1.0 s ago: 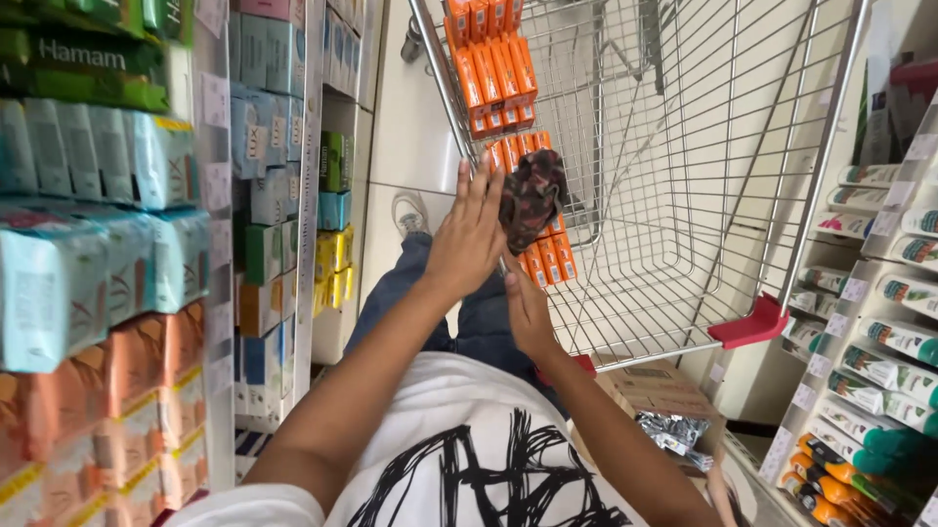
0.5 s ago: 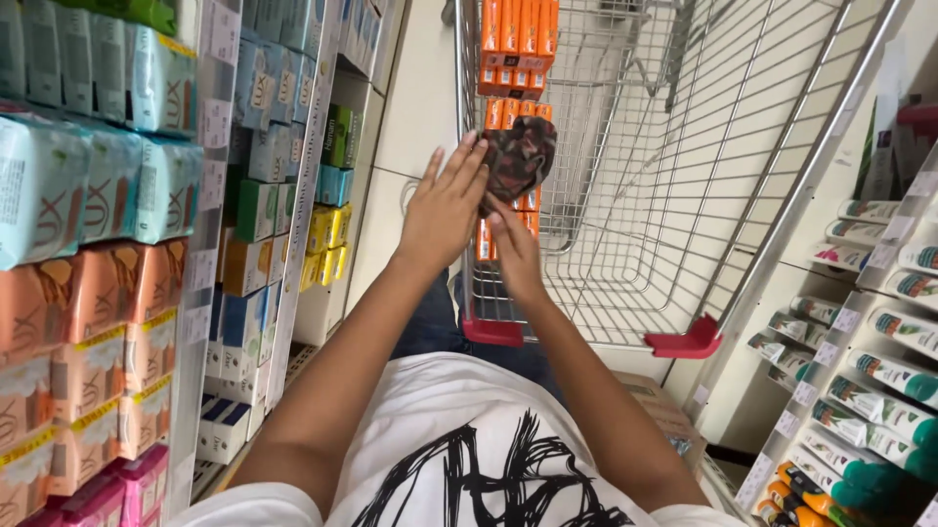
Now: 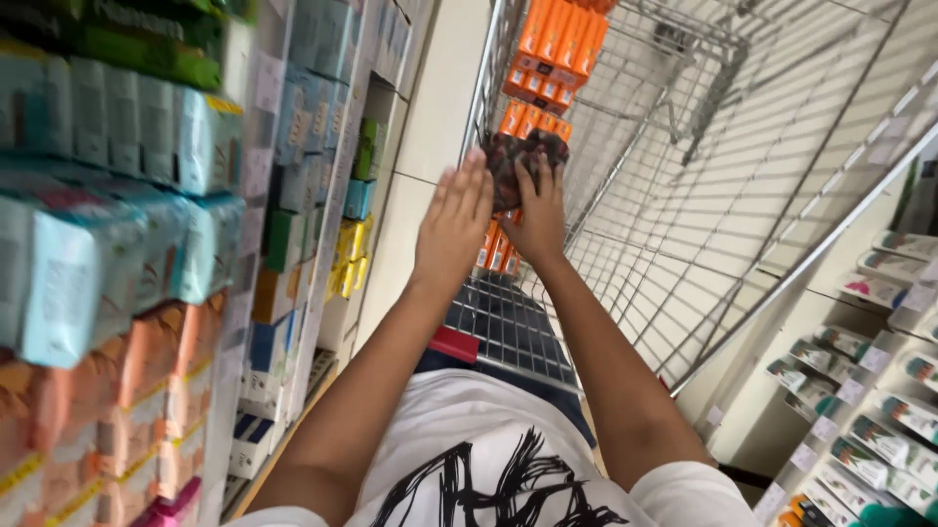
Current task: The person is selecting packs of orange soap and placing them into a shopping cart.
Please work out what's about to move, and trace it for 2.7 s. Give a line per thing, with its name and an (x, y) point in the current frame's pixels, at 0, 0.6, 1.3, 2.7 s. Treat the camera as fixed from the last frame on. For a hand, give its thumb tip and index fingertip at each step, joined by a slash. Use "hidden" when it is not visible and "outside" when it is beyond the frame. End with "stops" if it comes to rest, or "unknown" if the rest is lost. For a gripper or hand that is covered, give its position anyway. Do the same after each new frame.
metal shopping cart: (667, 198) (651, 178) (662, 148) (662, 148)
camouflage cloth: (523, 164) (542, 192) (568, 199) (568, 199)
orange soap multipack: (557, 41) (557, 41) (568, 23) hidden
left hand: (474, 209)/(477, 170) (454, 219)/(470, 176) (549, 13)/(518, 24) (486, 226)/(477, 197)
right hand: (497, 214)/(516, 159) (554, 226)/(553, 205) (600, 32)/(589, 42) (500, 236)/(509, 214)

